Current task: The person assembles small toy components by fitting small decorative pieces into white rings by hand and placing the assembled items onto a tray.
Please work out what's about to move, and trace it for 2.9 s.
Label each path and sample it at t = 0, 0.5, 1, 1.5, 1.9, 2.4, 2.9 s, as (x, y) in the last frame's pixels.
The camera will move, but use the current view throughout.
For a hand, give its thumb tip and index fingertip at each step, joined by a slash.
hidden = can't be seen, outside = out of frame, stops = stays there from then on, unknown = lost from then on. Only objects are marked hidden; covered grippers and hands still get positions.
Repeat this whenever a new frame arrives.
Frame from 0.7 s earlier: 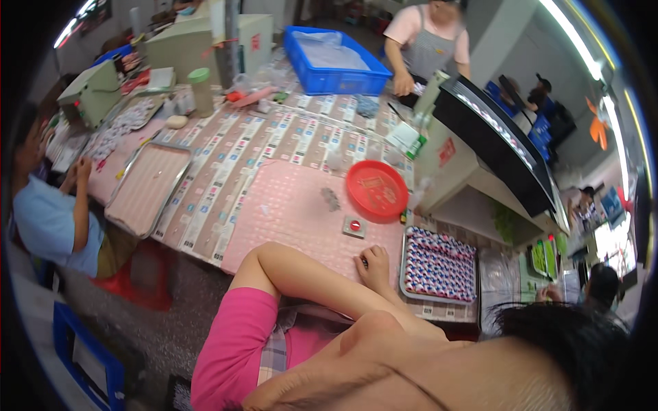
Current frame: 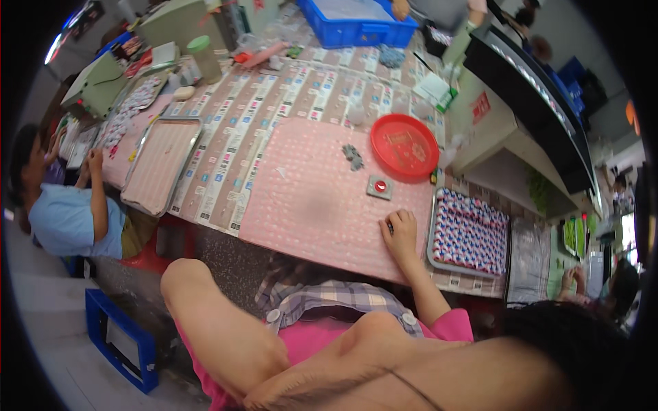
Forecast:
left hand: (250, 394)/(288, 383) (349, 223)/(354, 211) (386, 225)/(384, 205) (391, 226)/(387, 209) (390, 223)/(390, 201) (384, 224)/(382, 196) (386, 222)/(380, 190)
right hand: (383, 223)/(389, 223) (380, 228)/(386, 217) (365, 221)/(388, 187) (362, 222)/(394, 184) (363, 221)/(396, 182) (360, 220)/(394, 180) (358, 218)/(391, 179)

